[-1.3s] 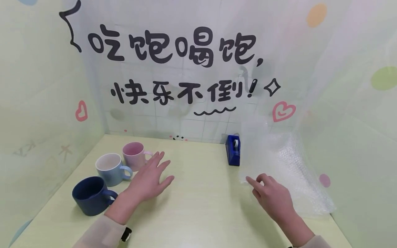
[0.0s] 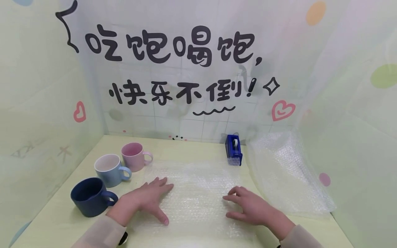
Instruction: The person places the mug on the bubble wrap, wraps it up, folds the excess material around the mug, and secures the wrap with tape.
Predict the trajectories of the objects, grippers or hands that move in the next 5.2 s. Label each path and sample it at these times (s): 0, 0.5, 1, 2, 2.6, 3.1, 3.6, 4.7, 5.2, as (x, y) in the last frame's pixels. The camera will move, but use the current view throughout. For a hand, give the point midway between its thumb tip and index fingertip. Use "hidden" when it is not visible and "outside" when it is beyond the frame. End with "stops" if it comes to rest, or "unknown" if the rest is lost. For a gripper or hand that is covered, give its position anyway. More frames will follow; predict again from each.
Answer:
dark blue mug: (90, 198) (90, 198) (90, 198) (90, 198) (95, 198) (96, 193) (152, 164) (204, 178) (204, 179)
right hand: (219, 207) (215, 199) stops

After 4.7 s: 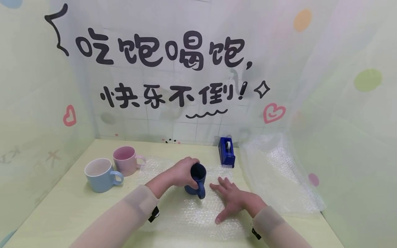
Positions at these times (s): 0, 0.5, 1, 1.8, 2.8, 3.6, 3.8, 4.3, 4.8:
left hand: (194, 175) (191, 177) (191, 177) (189, 178) (190, 178) (190, 177) (190, 177) (170, 166) (143, 169)

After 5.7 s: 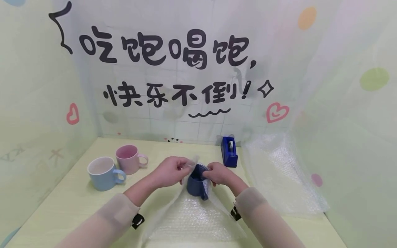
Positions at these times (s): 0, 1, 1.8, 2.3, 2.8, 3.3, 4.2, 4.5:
bubble wrap sheet: (194, 207) (197, 206) (199, 205) (198, 204) (200, 202) (199, 202) (195, 193) (195, 184)
left hand: (188, 167) (187, 180) (186, 180) (187, 180) (188, 181) (188, 181) (189, 182) (186, 174)
right hand: (203, 176) (202, 176) (202, 175) (200, 174) (198, 170) (194, 173) (187, 198) (187, 171)

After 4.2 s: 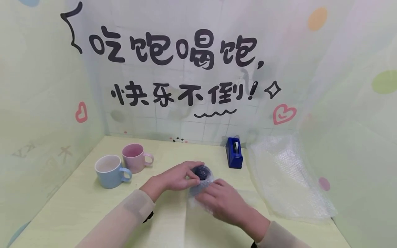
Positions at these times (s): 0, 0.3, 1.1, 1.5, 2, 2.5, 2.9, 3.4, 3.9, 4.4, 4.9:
bubble wrap sheet: (200, 193) (201, 184) (201, 180) (198, 182) (198, 184) (197, 184) (200, 185) (206, 194) (200, 194) stops
left hand: (194, 182) (191, 174) (192, 165) (194, 175) (192, 184) (194, 184) (194, 183) (190, 177) (191, 175) (195, 179) (195, 179)
right hand: (193, 198) (192, 171) (201, 162) (196, 179) (196, 182) (196, 180) (199, 180) (205, 184) (201, 188) (203, 186) (202, 231)

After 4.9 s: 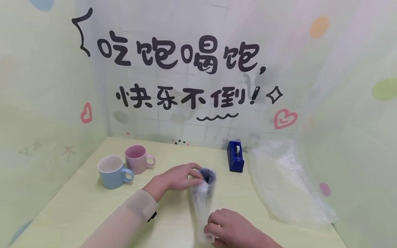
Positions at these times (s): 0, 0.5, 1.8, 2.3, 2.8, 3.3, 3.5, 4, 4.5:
bubble wrap sheet: (202, 196) (202, 189) stops
right hand: (203, 232) (203, 179) (201, 185) (200, 187) (201, 187) (202, 187) (202, 188) (225, 156) (235, 156)

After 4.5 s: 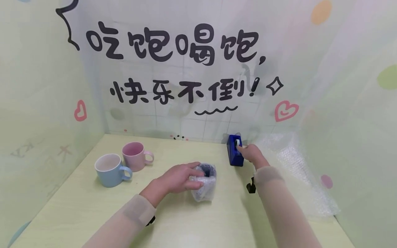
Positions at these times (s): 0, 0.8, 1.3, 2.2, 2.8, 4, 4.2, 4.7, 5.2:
clear tape strip: hidden hidden (238, 147) (238, 149) (239, 153) (238, 163) (238, 163) (239, 155) (238, 154)
right hand: (235, 151) (233, 149) (233, 149) (232, 155) (232, 159) (230, 180) (231, 183) (233, 163) (233, 159)

